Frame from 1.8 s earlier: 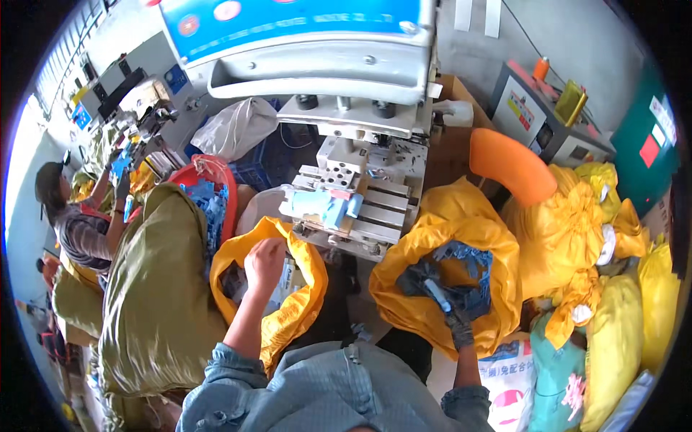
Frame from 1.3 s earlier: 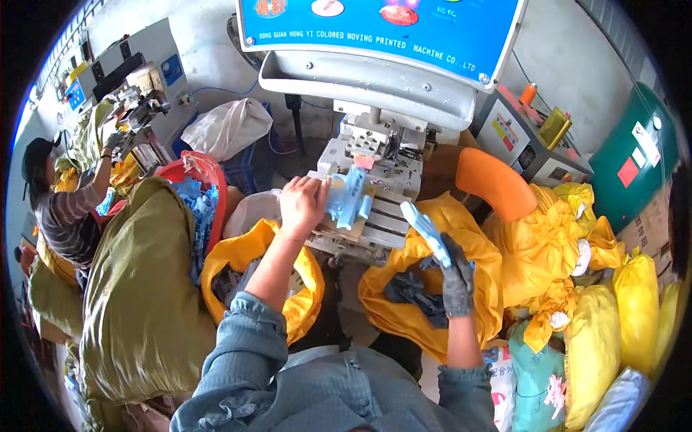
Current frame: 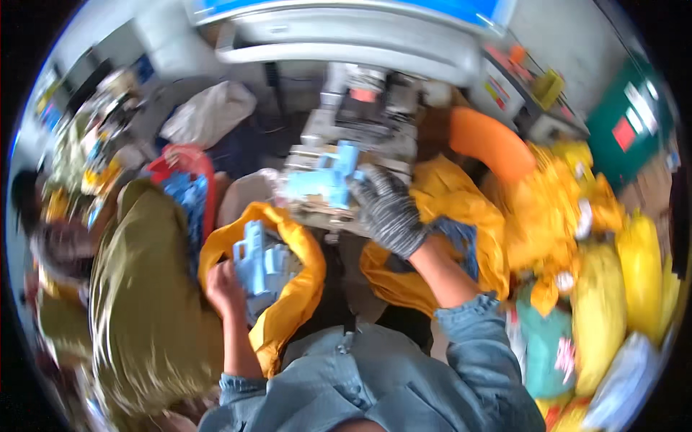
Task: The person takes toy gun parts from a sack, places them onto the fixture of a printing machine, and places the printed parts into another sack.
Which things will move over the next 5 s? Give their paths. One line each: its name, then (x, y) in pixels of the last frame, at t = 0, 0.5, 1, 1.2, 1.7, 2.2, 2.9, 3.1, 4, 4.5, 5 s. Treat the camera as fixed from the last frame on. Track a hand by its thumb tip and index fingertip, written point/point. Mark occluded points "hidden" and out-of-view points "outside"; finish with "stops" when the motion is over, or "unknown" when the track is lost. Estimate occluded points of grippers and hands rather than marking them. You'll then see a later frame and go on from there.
light blue toy gun part: (328, 179) (328, 179) (328, 179) (328, 179) (328, 179) (328, 179) (328, 179) (328, 179) (222, 188) (263, 275) hidden
light blue toy gun part: hidden hidden hidden hidden hidden hidden (430, 260) (410, 272) (424, 263) (334, 259) (328, 194)
large open yellow sack of toy parts: (438, 240) (430, 248) (450, 224) (447, 239) (438, 250) (435, 252) (440, 244) stops
left hand: (228, 263)/(229, 264) (349, 278)/(344, 262) (388, 252)/(390, 243) (392, 260)/(397, 238) (374, 268)/(379, 250) (366, 275)/(361, 256) (408, 272)/(409, 270) (389, 282)/(393, 280) (192, 200)/(198, 202) (236, 273)/(237, 273) (266, 200)/(268, 189)
right hand: (363, 207)/(353, 183) (479, 282)/(494, 277) (518, 209)/(510, 203) (511, 235)/(501, 229) (468, 260)/(478, 247) (456, 219)/(467, 214) (437, 276)/(429, 276) (423, 285)/(441, 260) (448, 287)/(448, 264) (377, 273)/(369, 247) (352, 214)/(342, 191)

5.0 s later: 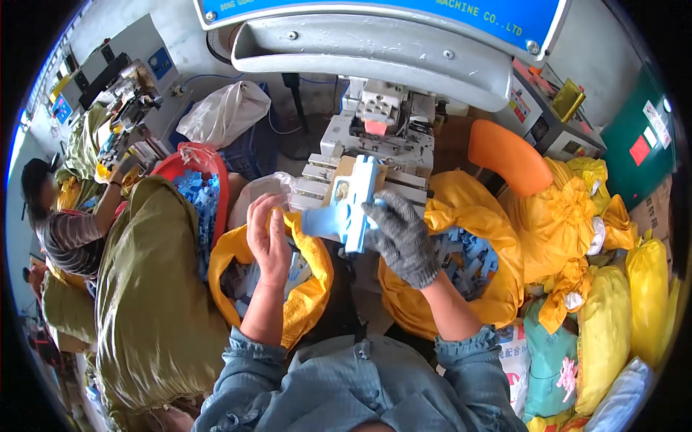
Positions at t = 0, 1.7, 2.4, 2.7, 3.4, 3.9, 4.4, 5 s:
light blue toy gun part: (348, 208) (356, 189) (356, 189) (356, 189) (356, 189) (259, 252) hidden hidden
light blue toy gun part: hidden hidden (445, 261) (420, 294) (439, 266) (344, 192) stops
left hand: (284, 209)/(286, 198) (328, 285)/(331, 282) (394, 292)/(393, 283) (418, 294)/(419, 286) (336, 190)/(332, 180) (236, 245)/(236, 253) (243, 273)/(239, 274) (259, 281)/(255, 278)
right hand: (371, 230)/(363, 206) (444, 271)/(448, 258) (452, 271)/(451, 264) (437, 305)/(443, 292) (457, 288)/(456, 266) (374, 208)/(366, 193) (410, 281)/(411, 271) (440, 275)/(443, 273)

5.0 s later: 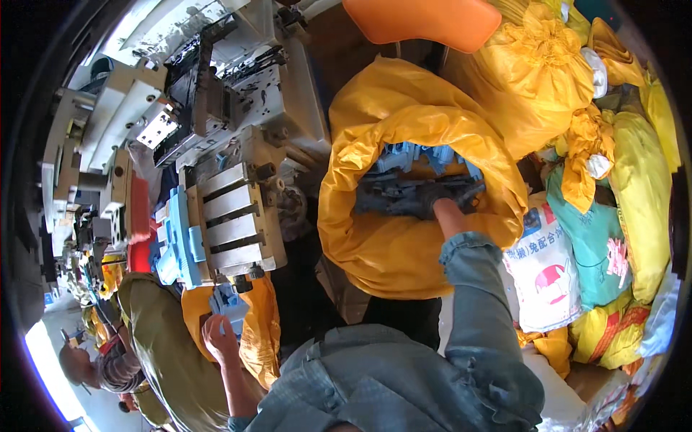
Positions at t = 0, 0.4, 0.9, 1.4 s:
light blue toy gun part: hidden (421, 225) (414, 220) (428, 177)
left hand: (224, 319)/(221, 318) (231, 308)/(229, 307) (227, 303)/(225, 302) (170, 231)/(170, 230)
right hand: (419, 192)/(422, 187) (431, 232)/(434, 214) (427, 232)/(434, 227) (453, 212)/(440, 192)

